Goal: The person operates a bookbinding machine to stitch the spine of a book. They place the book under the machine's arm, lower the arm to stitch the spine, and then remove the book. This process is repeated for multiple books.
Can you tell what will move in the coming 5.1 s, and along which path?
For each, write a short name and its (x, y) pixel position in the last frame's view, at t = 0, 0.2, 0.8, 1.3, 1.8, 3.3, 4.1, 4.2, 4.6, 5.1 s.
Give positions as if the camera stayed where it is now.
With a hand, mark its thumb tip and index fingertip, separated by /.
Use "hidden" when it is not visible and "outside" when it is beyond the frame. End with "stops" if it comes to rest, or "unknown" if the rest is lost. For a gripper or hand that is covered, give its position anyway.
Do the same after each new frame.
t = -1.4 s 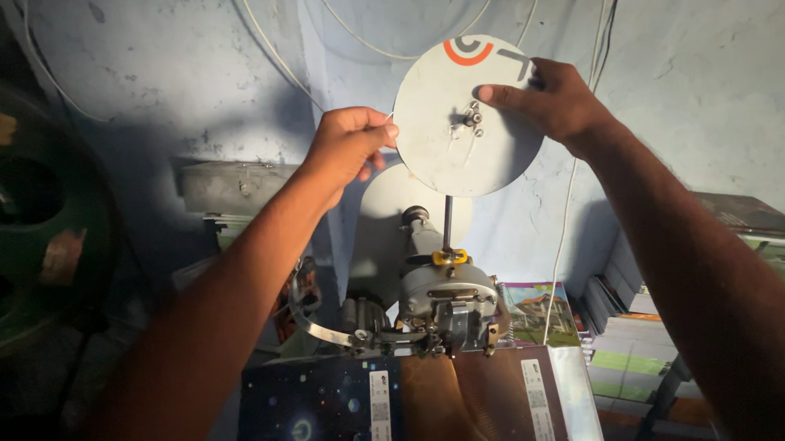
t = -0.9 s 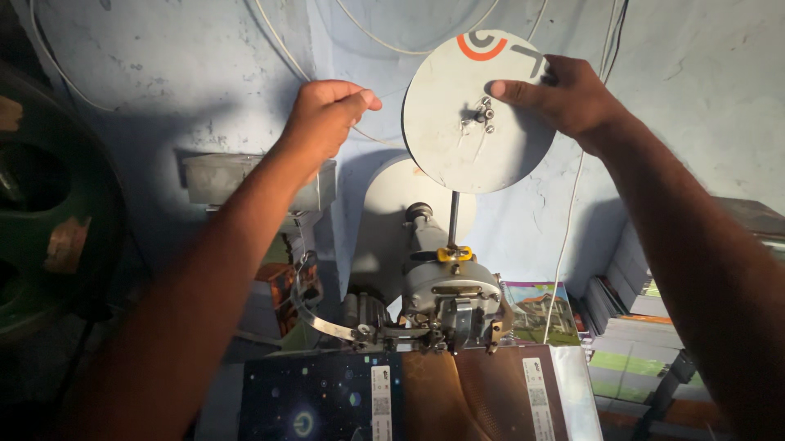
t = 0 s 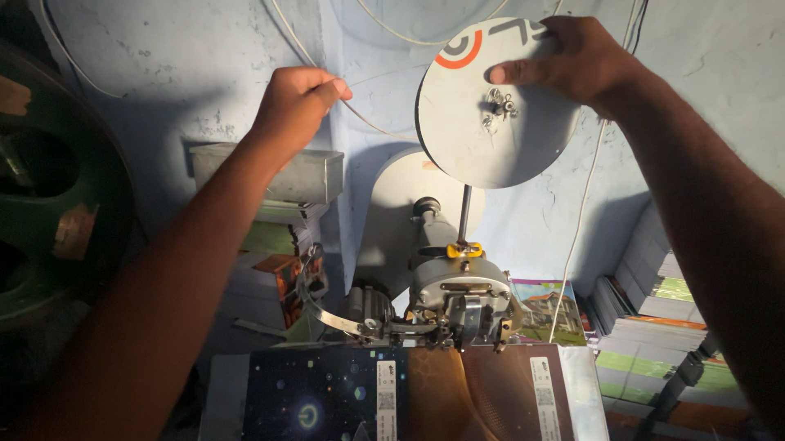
white wire spool disc with orange logo: (499, 104) (499, 100) (498, 101) (490, 125) stops
thin stitching wire: (352, 93) (353, 97) (377, 103) (363, 109) (363, 109) (363, 109) hidden hidden hidden hidden
open book with blue and brown cover: (408, 397) (408, 397) (408, 397) (408, 397) (408, 397) (408, 397) (399, 406) (400, 405) (404, 408) (401, 413)
left hand: (343, 90)/(349, 98) (346, 92)/(351, 100) (374, 77)/(378, 76) (373, 188)/(375, 177) (405, 246)/(407, 233) (339, 363)/(341, 355) (298, 340)/(288, 343) (299, 336)/(290, 343) (297, 345)/(290, 347) (296, 347)/(288, 350)
right hand: (495, 83)/(529, 40) (493, 86)/(517, 27) (495, 90)/(546, 25) (551, 109)/(582, 58) (502, 227)/(525, 172) (528, 322)/(509, 337) (489, 344)/(498, 346) (490, 345)/(500, 349) (494, 350)/(505, 340) (495, 348)/(510, 343)

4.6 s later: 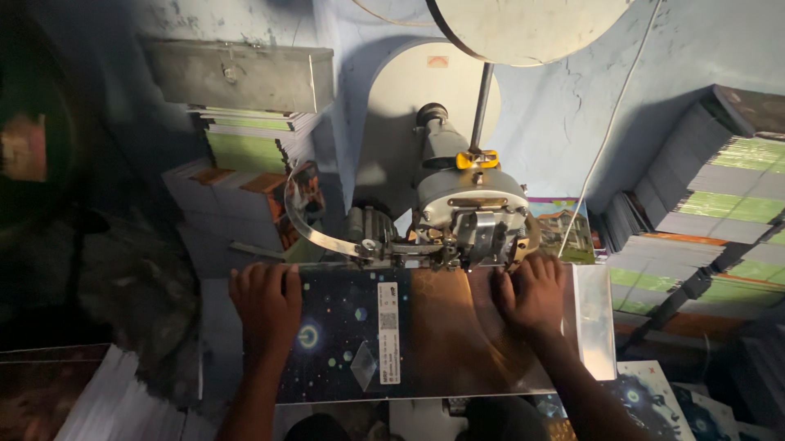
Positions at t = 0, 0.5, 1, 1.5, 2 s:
open book with blue and brown cover: (410, 333) (407, 339) (399, 347) (376, 360) (377, 357)
right hand: (503, 275)/(515, 265) (504, 273)/(520, 268) (505, 274)/(520, 272) (504, 273)/(519, 268) (515, 275)/(531, 276)

